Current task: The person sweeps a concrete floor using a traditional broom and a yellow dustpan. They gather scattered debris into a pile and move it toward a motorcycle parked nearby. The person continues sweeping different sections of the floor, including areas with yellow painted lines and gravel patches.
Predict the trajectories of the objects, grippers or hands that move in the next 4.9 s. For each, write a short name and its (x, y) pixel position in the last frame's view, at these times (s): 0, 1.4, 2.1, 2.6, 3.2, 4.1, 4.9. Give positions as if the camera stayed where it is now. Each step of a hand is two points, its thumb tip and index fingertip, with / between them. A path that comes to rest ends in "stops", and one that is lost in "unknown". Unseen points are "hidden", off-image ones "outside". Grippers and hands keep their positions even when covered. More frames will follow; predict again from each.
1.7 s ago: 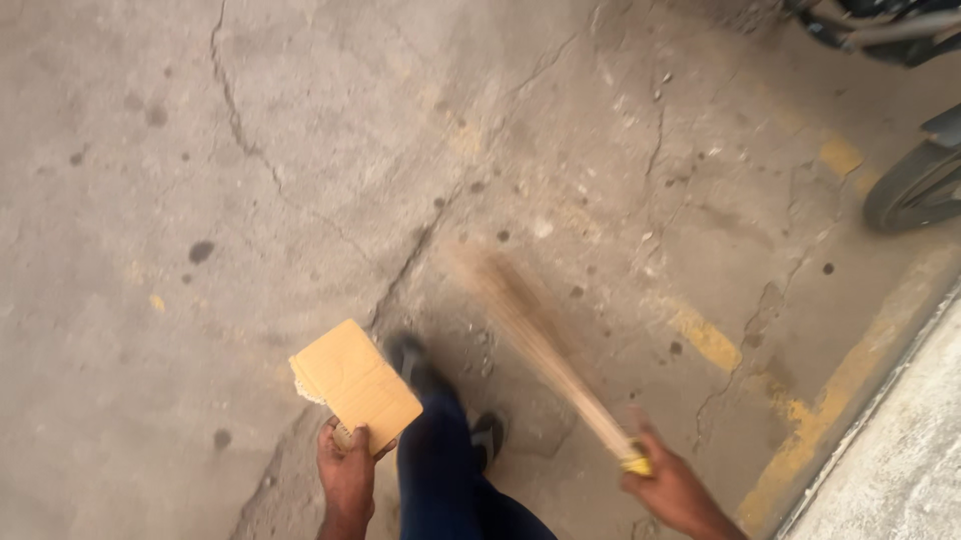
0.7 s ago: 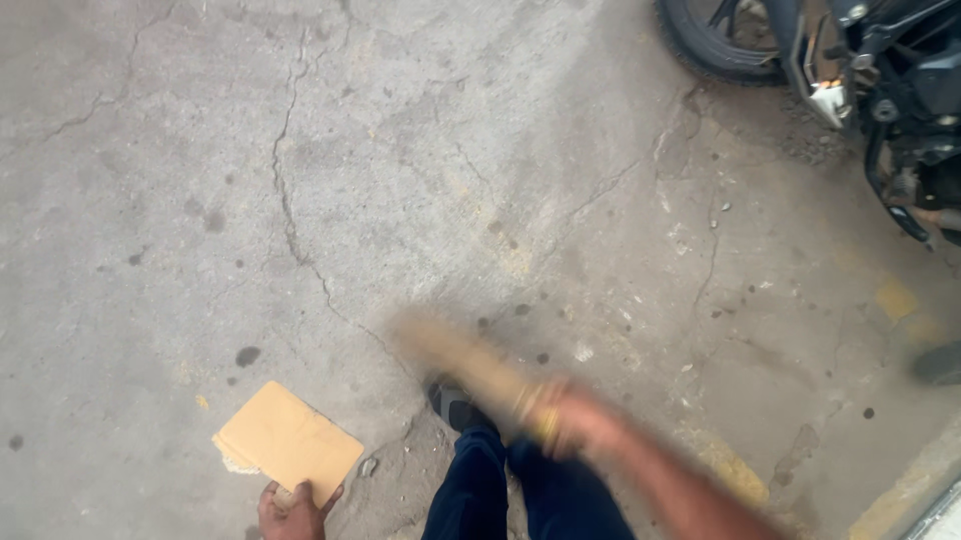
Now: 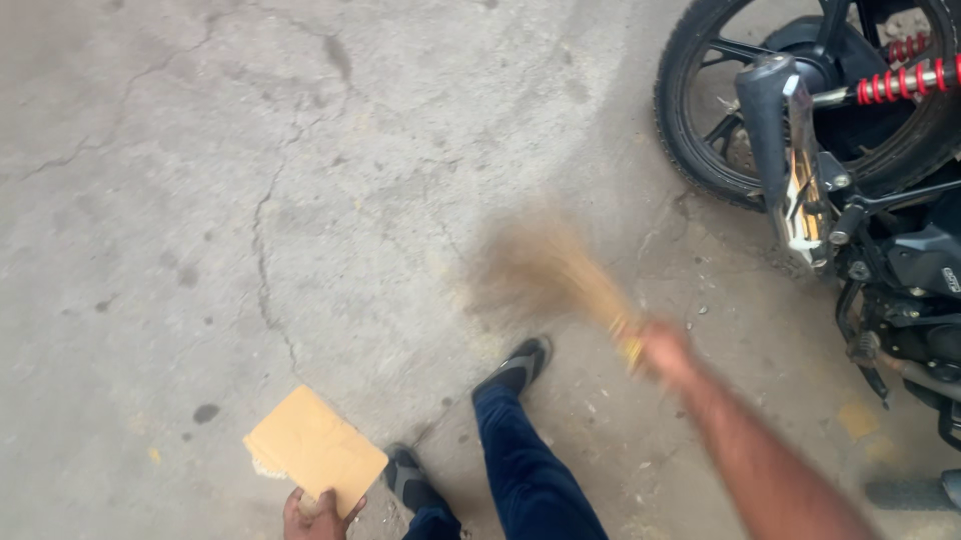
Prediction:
straw hand broom: (568, 285) outside outside outside outside outside outside
flat yellow dustpan card: (315, 450) (309, 134) (383, 9) outside outside outside outside
left hand: (328, 489)/(312, 478) (312, 151)/(304, 146) (389, 34)/(374, 36) outside outside outside outside
right hand: (620, 328)/(622, 335) outside outside outside outside outside outside

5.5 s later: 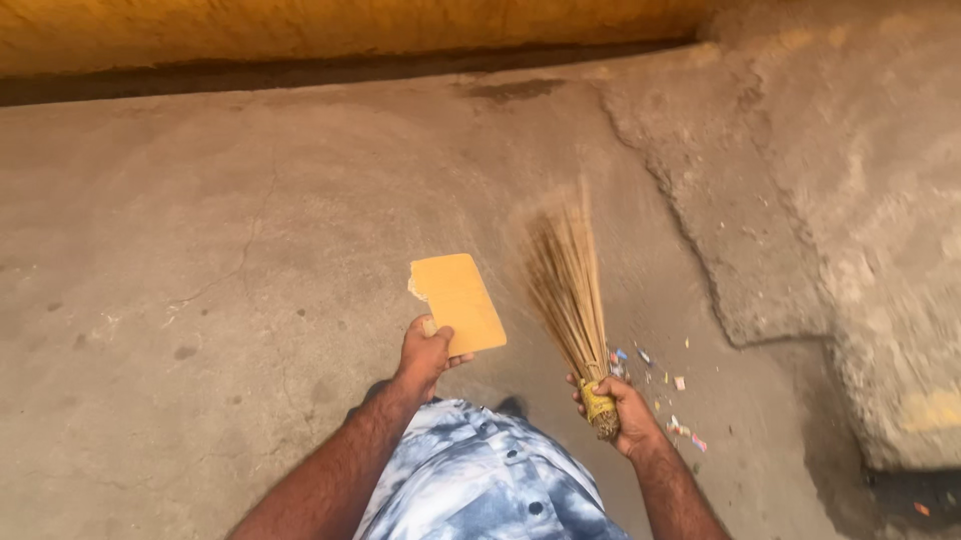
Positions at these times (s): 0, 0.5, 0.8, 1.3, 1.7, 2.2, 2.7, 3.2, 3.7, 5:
straw hand broom: (578, 315) (509, 236) (421, 205) (433, 229) (447, 232) (474, 228) (400, 164) (544, 255) (589, 245) (568, 157)
flat yellow dustpan card: (458, 303) (398, 216) (331, 182) (344, 196) (333, 196) (310, 204) (334, 184) (404, 193) (472, 171) (551, 91)
left hand: (450, 329)/(450, 319) (387, 238)/(387, 231) (318, 198)/(317, 194) (329, 204)/(331, 205) (323, 208)/(322, 207) (302, 217)/(302, 217) (332, 199)/(328, 196) (401, 204)/(398, 205) (462, 182)/(459, 181) (545, 103)/(541, 98)
right hand: (598, 390)/(578, 376) (492, 292)/(497, 297) (410, 250)/(412, 255) (425, 267)/(425, 277) (421, 270)/(422, 281) (459, 263)/(459, 266) (401, 196)/(414, 199) (527, 268)/(518, 278) (573, 272)/(569, 277) (546, 177)/(542, 190)

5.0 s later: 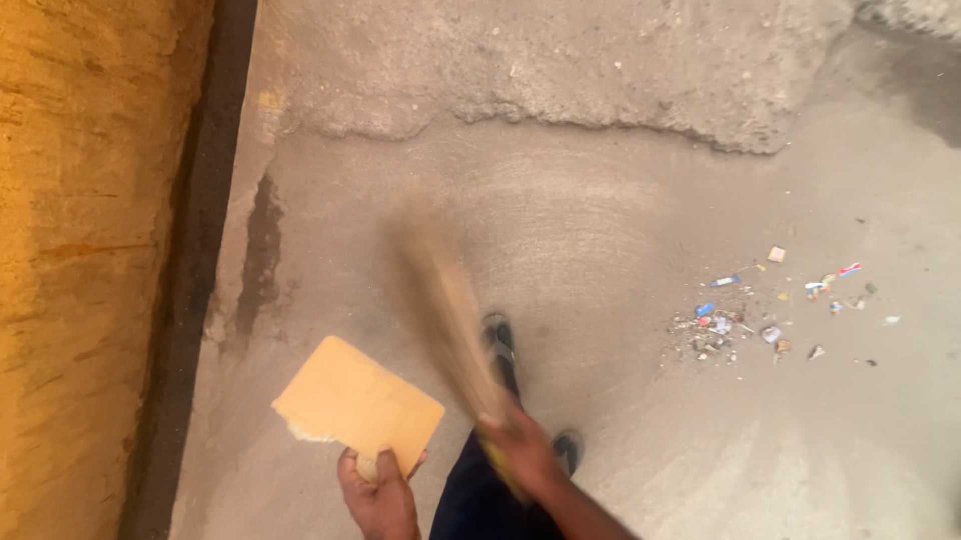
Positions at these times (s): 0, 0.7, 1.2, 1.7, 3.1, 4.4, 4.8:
straw hand broom: (455, 337) (673, 320) (688, 267) (646, 380) (897, 463) outside (837, 457)
flat yellow dustpan card: (357, 407) (383, 388) (400, 362) (468, 365) (653, 517) outside outside
pile of litter scraps: (743, 318) (743, 318) (743, 318) (743, 318) (850, 327) (912, 368) (912, 368)
left hand: (385, 449)/(366, 434) (398, 434)/(380, 420) (404, 415)/(388, 396) (469, 415)/(455, 393) outside outside outside
right hand: (494, 431)/(500, 415) (671, 385)/(656, 384) (699, 331)/(689, 333) (675, 485)/(675, 471) outside/(957, 538) outside (901, 525)/(894, 506)

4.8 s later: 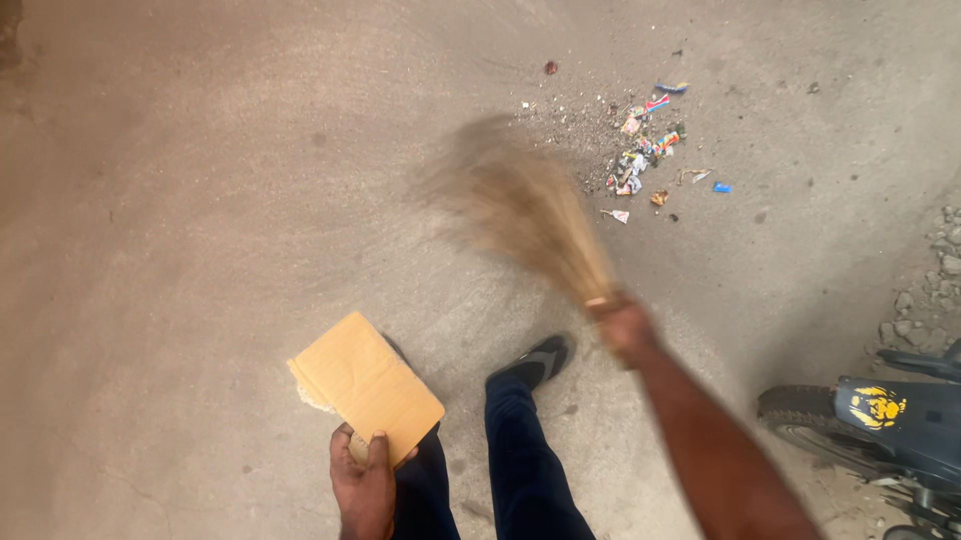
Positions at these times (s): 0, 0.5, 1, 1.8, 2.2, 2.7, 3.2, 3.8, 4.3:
straw hand broom: (541, 233) (537, 316) (678, 263) (577, 293) (427, 257) (301, 333) (448, 217) (226, 311) (434, 189)
flat yellow dustpan card: (366, 386) (394, 377) (401, 379) (369, 372) (250, 362) (173, 372) (138, 417) (124, 400) (159, 320)
pile of litter scraps: (641, 153) (641, 153) (665, 141) (658, 150) stops
left hand: (378, 432)/(366, 415) (407, 427)/(392, 409) (416, 425)/(403, 408) (387, 417)/(372, 398) (262, 411)/(253, 393) (186, 418)/(178, 403) (156, 452)/(149, 440) (161, 428)/(145, 421) (181, 353)/(172, 348)
right hand: (586, 301)/(595, 292) (598, 407)/(612, 376) (732, 346)/(756, 318) (621, 399)/(640, 369) (478, 318)/(492, 320) (362, 433)/(384, 395) (476, 288)/(484, 296) (277, 330)/(286, 299) (439, 259)/(438, 277)

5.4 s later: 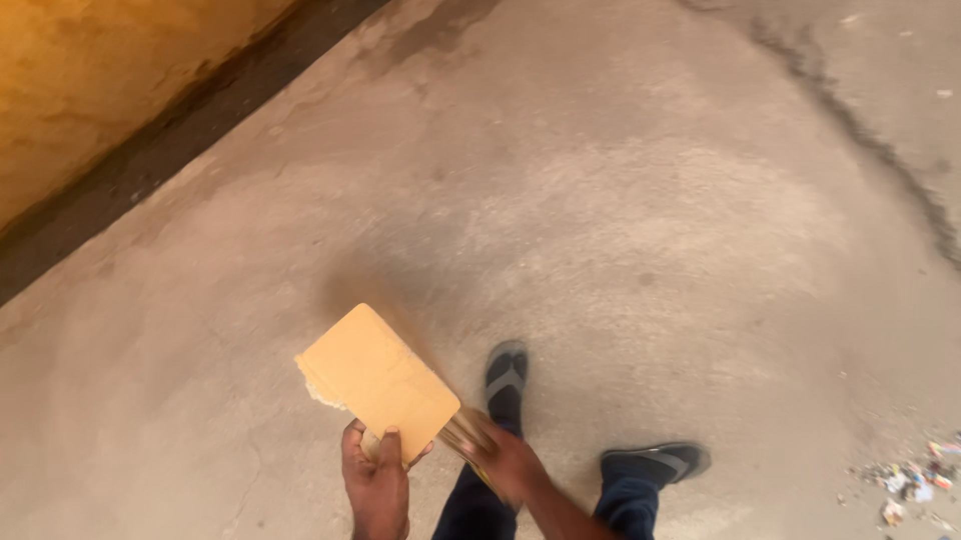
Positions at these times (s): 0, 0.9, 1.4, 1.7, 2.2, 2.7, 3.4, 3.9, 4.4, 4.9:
straw hand broom: (443, 415) (382, 300) (632, 152) (757, 343) (764, 249) (892, 474) outside outside outside outside
flat yellow dustpan card: (377, 381) (333, 400) (344, 405) (384, 389) (450, 372) (561, 402) (693, 474) (702, 496) outside outside
left hand: (391, 429)/(379, 412) (355, 436)/(342, 424) (361, 442)/(351, 432) (394, 431)/(382, 417) (452, 426)/(438, 404) (554, 453)/(543, 426) (681, 530)/(666, 498) outside/(674, 508) outside outside
right hand: (474, 443)/(481, 430) (439, 375)/(451, 361) (627, 222)/(625, 236) (724, 369)/(698, 368) (771, 313)/(761, 314) (826, 533)/(807, 529) outside outside outside outside

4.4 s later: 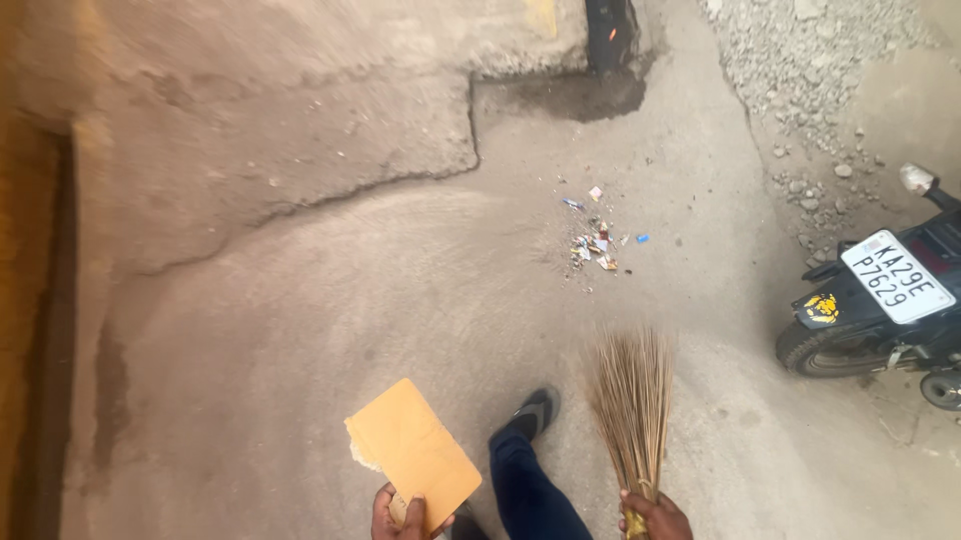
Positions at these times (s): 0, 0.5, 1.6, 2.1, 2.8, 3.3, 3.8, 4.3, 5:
straw hand broom: (634, 428) (623, 408) (617, 238) (603, 259) (664, 78) (714, 34) outside outside outside
flat yellow dustpan card: (413, 453) (421, 446) (413, 152) (432, 40) outside outside outside outside outside
left hand: (417, 493)/(406, 480) (419, 504)/(409, 476) (394, 182)/(398, 173) (407, 57)/(416, 59) outside outside outside outside outside
right hand: (622, 492)/(626, 494) (609, 462)/(611, 464) (591, 286)/(594, 294) (560, 292)/(564, 306) (633, 101)/(626, 122) (685, 42)/(679, 63) outside outside outside

